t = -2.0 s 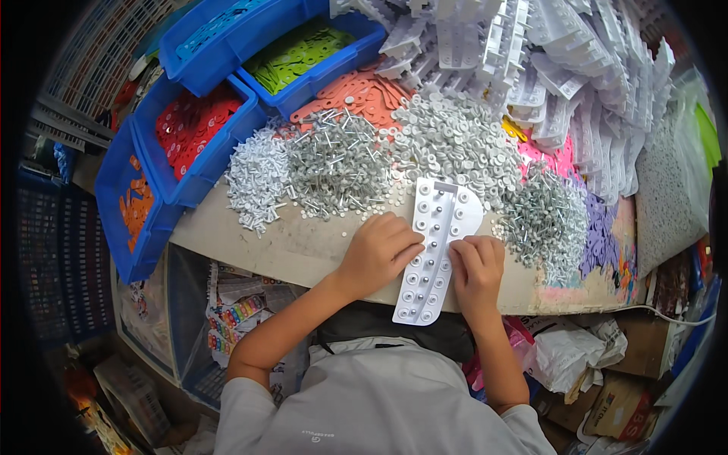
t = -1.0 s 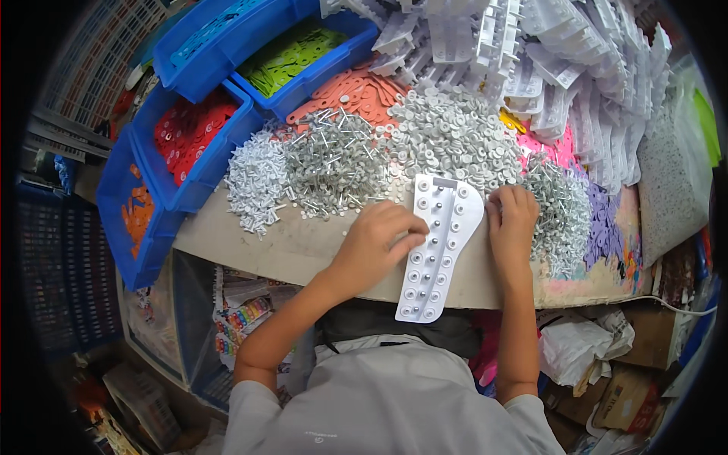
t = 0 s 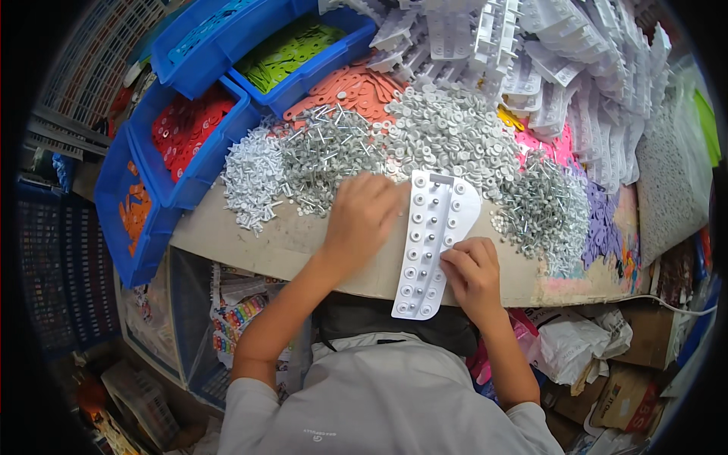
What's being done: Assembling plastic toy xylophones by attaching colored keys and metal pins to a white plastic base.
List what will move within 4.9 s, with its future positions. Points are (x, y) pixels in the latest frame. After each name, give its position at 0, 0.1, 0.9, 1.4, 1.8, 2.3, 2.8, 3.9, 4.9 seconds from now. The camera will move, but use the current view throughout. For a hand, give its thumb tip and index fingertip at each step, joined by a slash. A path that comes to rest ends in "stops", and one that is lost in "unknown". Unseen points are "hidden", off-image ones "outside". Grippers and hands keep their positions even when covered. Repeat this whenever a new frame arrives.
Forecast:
left hand: (398, 206)/(402, 196) (391, 179)/(395, 174) (393, 172)/(394, 166) (387, 248)/(389, 239) (414, 279)/(414, 271) (407, 266)/(409, 256) (404, 173)/(407, 166) (410, 293)/(406, 288) (403, 167)/(405, 160)
right hand: (448, 263)/(450, 259) (449, 263)/(451, 257) (484, 205)/(487, 200) (470, 256)/(472, 249) (444, 281)/(442, 275) (440, 279)/(444, 273) (497, 207)/(498, 203) (443, 295)/(440, 291) (437, 301)/(437, 293)

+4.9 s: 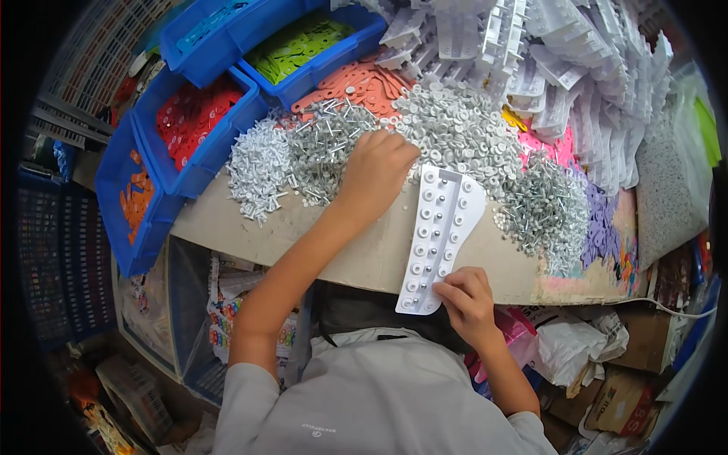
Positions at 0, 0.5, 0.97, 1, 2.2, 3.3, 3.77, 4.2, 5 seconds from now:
orange xylophone key: hidden hidden hidden hidden hidden hidden hidden (129, 155) (423, 191)
red xylophone key: hidden hidden hidden hidden hidden hidden hidden (317, 197) (479, 257)
left hand: (410, 162)/(412, 155) (413, 176)/(415, 167) (398, 296)/(397, 290) (399, 299)/(398, 294) (417, 313)/(419, 293) (158, 236)/(154, 227) (162, 170)/(156, 173) (126, 162)/(132, 168) (402, 190)/(395, 187)
right hand: (439, 296)/(440, 288) (500, 225)/(499, 216) (506, 199)/(507, 195) (507, 202)/(508, 198) (445, 303)/(443, 299) (216, 152)/(202, 137) (208, 108)/(212, 96) (348, 202)/(354, 189) (490, 260)/(492, 253)

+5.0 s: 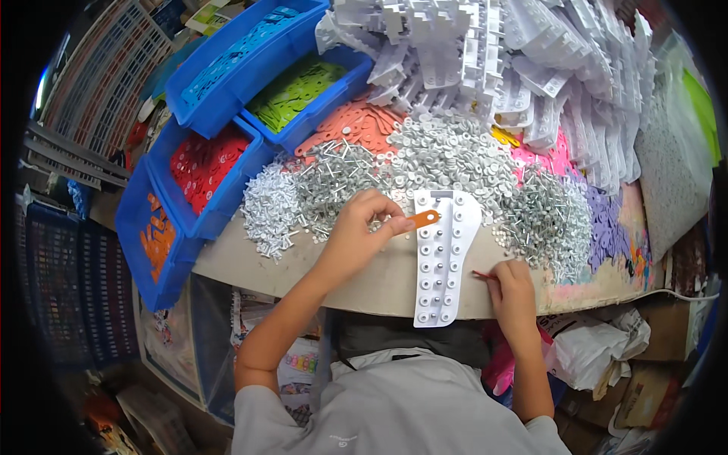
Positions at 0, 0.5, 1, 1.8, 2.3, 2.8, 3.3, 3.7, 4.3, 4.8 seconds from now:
orange xylophone key: (421, 220) (400, 209) (418, 200) (449, 198) (446, 199) stops
red xylophone key: (482, 275) (452, 218) (435, 217) (449, 214) (446, 215) stops
blue xylophone key: hidden hidden hidden hidden hidden hidden hidden (309, 154) (404, 258) (404, 254)
green xylophone key: hidden hidden hidden hidden hidden hidden (299, 83) (468, 211) (494, 257) (435, 248)
left hand: (401, 221)/(395, 218) (386, 214)/(380, 215) (404, 203)/(394, 200) (443, 197)/(435, 182) (220, 86)/(217, 73) (238, 82)/(233, 78) (200, 51)/(213, 60) (302, 146)/(308, 150) (391, 251)/(392, 246) (388, 257)/(388, 251)
right hand: (494, 277)/(495, 269) (465, 215)/(470, 202) (441, 218)/(452, 212) (445, 213)/(474, 183) (384, 156)/(378, 139) (315, 95)/(324, 83) (321, 84)/(325, 82) (481, 215)/(480, 216) (506, 268)/(507, 262) (446, 250)/(448, 245)

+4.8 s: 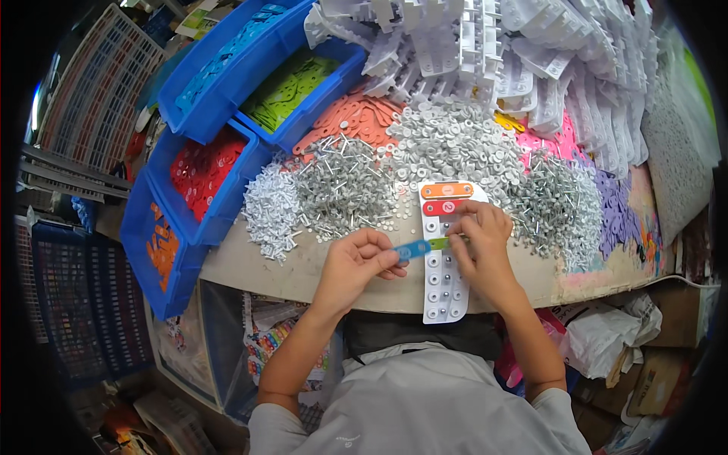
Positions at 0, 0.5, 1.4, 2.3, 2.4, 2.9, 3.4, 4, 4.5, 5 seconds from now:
blue xylophone key: (409, 250) (440, 213) (447, 224) stops
salmon xylophone key: hidden hidden hidden (395, 158) (406, 186) (402, 276) (420, 272) (432, 261) (451, 261) (446, 260)
yellow xylophone key: hidden hidden hidden (505, 121) (508, 121) (502, 251) (477, 263) (442, 279) stops
left hand: (393, 254)/(394, 246) (421, 213)/(415, 209) (409, 158)/(400, 154) (374, 155)/(379, 163) (381, 186)/(389, 191) (396, 260)/(400, 261) (411, 261)/(418, 256) (416, 255)/(421, 246) (441, 259)/(433, 255) (417, 263)/(403, 243)
right hand: (454, 242)/(455, 237) (451, 241)/(459, 226) (454, 242)/(475, 211) (523, 129)/(523, 127) (528, 137)/(530, 133) (515, 255)/(512, 253) (497, 264)/(497, 259) (457, 275)/(466, 270) (455, 276)/(473, 259) (483, 256)/(491, 249)

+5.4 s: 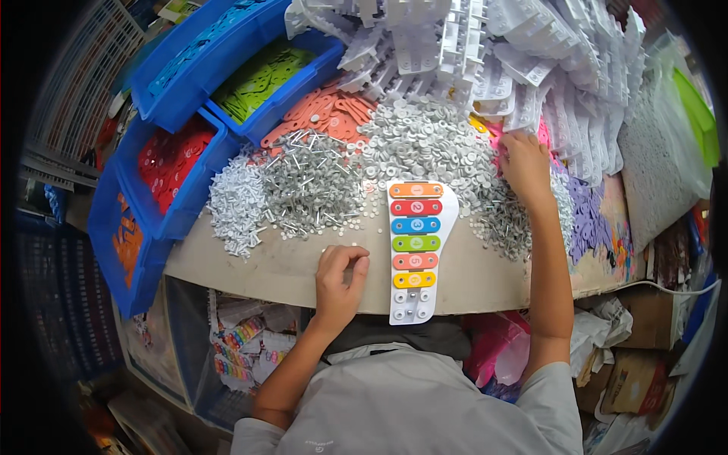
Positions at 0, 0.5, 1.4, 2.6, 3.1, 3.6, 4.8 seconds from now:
pink xylophone key: hidden (501, 154) (412, 306) (412, 296) stops
purple xylophone key: hidden hidden hidden hidden hidden (579, 241) (410, 315)
left hand: (365, 259)/(363, 258) (366, 260)/(365, 257) (411, 294)/(414, 295) (397, 292)/(381, 301) (399, 310)/(374, 299) (395, 325)/(378, 303) (395, 311)/(386, 295)
right hand: (504, 158)/(506, 148) (504, 156)/(508, 147) (420, 311)/(419, 312) (482, 279)/(484, 277) (572, 250)/(575, 248) (571, 246)/(573, 246) (430, 315)/(433, 320)

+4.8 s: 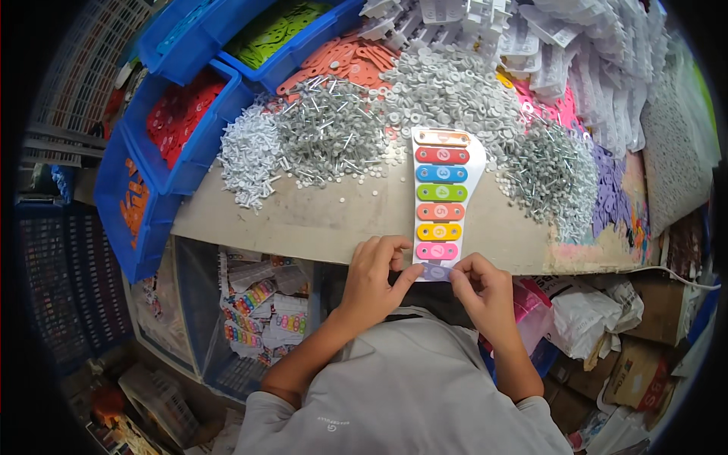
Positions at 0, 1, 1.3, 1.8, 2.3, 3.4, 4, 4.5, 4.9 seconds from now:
left hand: (417, 269)/(408, 251) (335, 201)/(330, 200) (280, 161)/(274, 166) (271, 166)/(268, 166) (372, 183)/(376, 182) (409, 137)/(411, 141) (426, 132)/(423, 134) (437, 139)/(421, 149) (435, 134)/(422, 141)
right hand: (454, 275)/(456, 280) (473, 254)/(478, 258) (479, 248)/(478, 252) (558, 235)/(563, 236) (558, 231)/(562, 234) (516, 174)/(515, 168) (469, 135)/(476, 133) (466, 138)/(476, 145) (464, 139)/(478, 143)

